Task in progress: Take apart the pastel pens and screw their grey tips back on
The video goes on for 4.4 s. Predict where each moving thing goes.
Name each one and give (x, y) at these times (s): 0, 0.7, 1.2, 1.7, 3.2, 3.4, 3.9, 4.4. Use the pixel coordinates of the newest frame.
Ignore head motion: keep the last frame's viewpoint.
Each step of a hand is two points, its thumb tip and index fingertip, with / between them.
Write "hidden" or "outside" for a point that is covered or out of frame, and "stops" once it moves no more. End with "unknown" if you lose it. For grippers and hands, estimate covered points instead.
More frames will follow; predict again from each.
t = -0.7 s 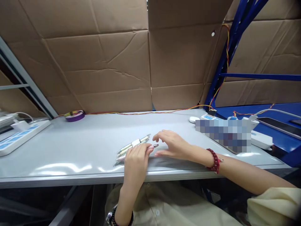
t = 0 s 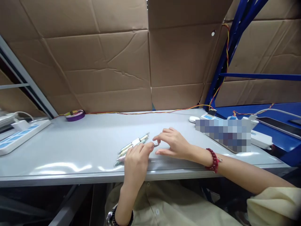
pink and white pen: hidden hidden (147, 146) (148, 147) (140, 142) (138, 143) (141, 145) (143, 147)
grey pen tip: (156, 144) (157, 143) (158, 143) (172, 131) hidden hidden hidden hidden
left hand: (149, 148)/(154, 146) (147, 148)/(153, 145) (144, 150)/(155, 144) (147, 150)/(155, 145) (137, 145)/(139, 140) (138, 146)/(140, 141) (137, 145)/(142, 143) (141, 146)/(144, 148)
right hand: (154, 151)/(155, 144) (157, 145)/(158, 142) (158, 143)/(159, 144) (176, 130)/(171, 134) (168, 128)/(163, 130) (160, 136)/(158, 135) (153, 143)/(154, 145) (172, 145)/(170, 144)

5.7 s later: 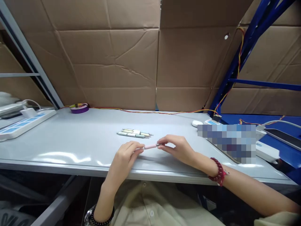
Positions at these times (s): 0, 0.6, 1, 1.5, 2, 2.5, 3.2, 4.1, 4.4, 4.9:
pink and white pen: (145, 148) (146, 148) (147, 149) (146, 148) (147, 149) (144, 148) (129, 146) (141, 149) (148, 137) (155, 131)
grey pen tip: (158, 145) (159, 146) (160, 147) (159, 146) (159, 147) (156, 146) (150, 145) (159, 151) (162, 145) (167, 137)
left hand: (141, 149)/(145, 148) (142, 150)/(146, 150) (142, 150)/(145, 151) (142, 151)/(145, 150) (142, 151)/(146, 151) (142, 154)/(141, 147) (107, 141)/(114, 149) (120, 142)/(126, 153) (131, 145)/(133, 143) (135, 138)/(136, 132)
right hand: (159, 146)/(158, 146) (159, 149)/(158, 147) (160, 148)/(159, 148) (159, 149)/(159, 147) (160, 149)/(158, 148) (162, 141)/(162, 146) (161, 153)/(157, 149) (157, 155)/(155, 148) (165, 136)/(162, 135) (165, 131)/(163, 132)

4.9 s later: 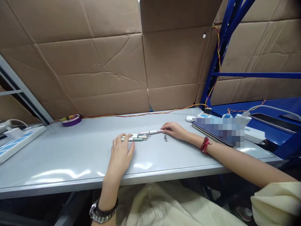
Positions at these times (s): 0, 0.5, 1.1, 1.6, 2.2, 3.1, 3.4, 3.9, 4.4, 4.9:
green and white pen: (133, 139) (135, 146) (138, 149) (139, 148) (142, 150) (145, 151) stops
grey pen tip: (164, 137) (166, 130) stops
grey pen tip: (166, 140) (166, 140) (166, 140) (163, 140) (156, 141) (154, 146) (154, 146) stops
left hand: (133, 142)/(134, 136) (134, 146)/(135, 144) (138, 149)/(139, 150) (138, 148)/(139, 150) (142, 150)/(142, 152) (143, 149)/(137, 159) stops
right hand: (162, 131)/(160, 132) (169, 125)/(163, 125) (172, 128)/(167, 129) (164, 140)/(162, 142) (157, 143)/(156, 142) (155, 147)/(153, 146) (154, 145)/(157, 150) (157, 148)/(155, 148) (154, 146)/(158, 151) (157, 149)/(156, 148)

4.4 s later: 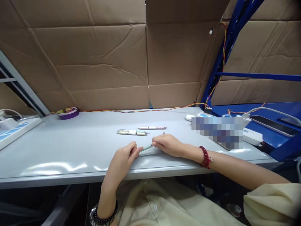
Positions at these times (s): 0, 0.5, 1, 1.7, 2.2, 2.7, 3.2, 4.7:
right hand: (152, 143)/(156, 148) (155, 146)/(154, 145) (154, 146)/(156, 148) (153, 147)/(154, 148) (153, 149)/(155, 149) (153, 148)/(155, 149) (151, 140)/(163, 148) (153, 147)/(157, 148)

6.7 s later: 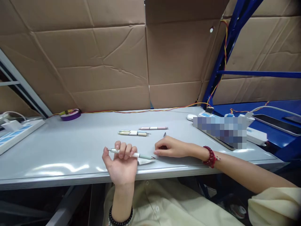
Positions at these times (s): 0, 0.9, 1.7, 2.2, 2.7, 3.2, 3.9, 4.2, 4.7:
green and white pen: (132, 154) (132, 153) (134, 152) (144, 135) (152, 124) stops
cream and white pen: (134, 134) (134, 134) (134, 134) (134, 134) (134, 134) (135, 137) (137, 138) (135, 145) (132, 148)
grey pen tip: (153, 158) (154, 153) (155, 150) (162, 133) (166, 122) (164, 126) stops
left hand: (108, 145)/(119, 152) (109, 149)/(115, 153) (109, 150)/(116, 155) (124, 141)/(134, 140) (136, 137)/(136, 129) (135, 148)/(135, 139) (134, 148)/(135, 139) (132, 150)/(134, 147) (129, 150)/(133, 151)
right hand: (155, 153)/(161, 158) (155, 153)/(161, 158) (155, 157)/(152, 153) (164, 126)/(161, 130) (165, 122)/(164, 123) (165, 124)/(162, 125) (164, 138)/(161, 137) (161, 137)/(160, 139) (162, 138)/(160, 140)

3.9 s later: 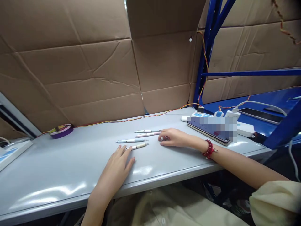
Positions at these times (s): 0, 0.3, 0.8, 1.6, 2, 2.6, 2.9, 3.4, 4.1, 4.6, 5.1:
cream and white pen: (134, 148) (133, 155) (130, 160) (129, 164) (130, 163) (131, 163) (134, 164) (134, 162) (136, 164) stops
grey pen tip: (162, 139) hidden hidden (149, 153) (151, 150) (149, 153) (152, 152) (152, 150) (154, 153) stops
left hand: (133, 158)/(132, 149) (130, 161)/(133, 157) (128, 161)/(131, 162) (125, 161)/(132, 164) (125, 161)/(130, 165) (126, 160)/(131, 166) (129, 161)/(134, 167) (128, 162)/(134, 165) (129, 163)/(135, 166) stops
right hand: (162, 143)/(159, 143) (159, 143)/(158, 144) (159, 143)/(157, 146) (150, 154)/(149, 154) (152, 152)/(151, 152) (150, 155)/(149, 154) (151, 151)/(155, 155) (152, 152)/(151, 152) (153, 155)/(151, 152) (154, 160)/(150, 153) (153, 160)/(153, 155)

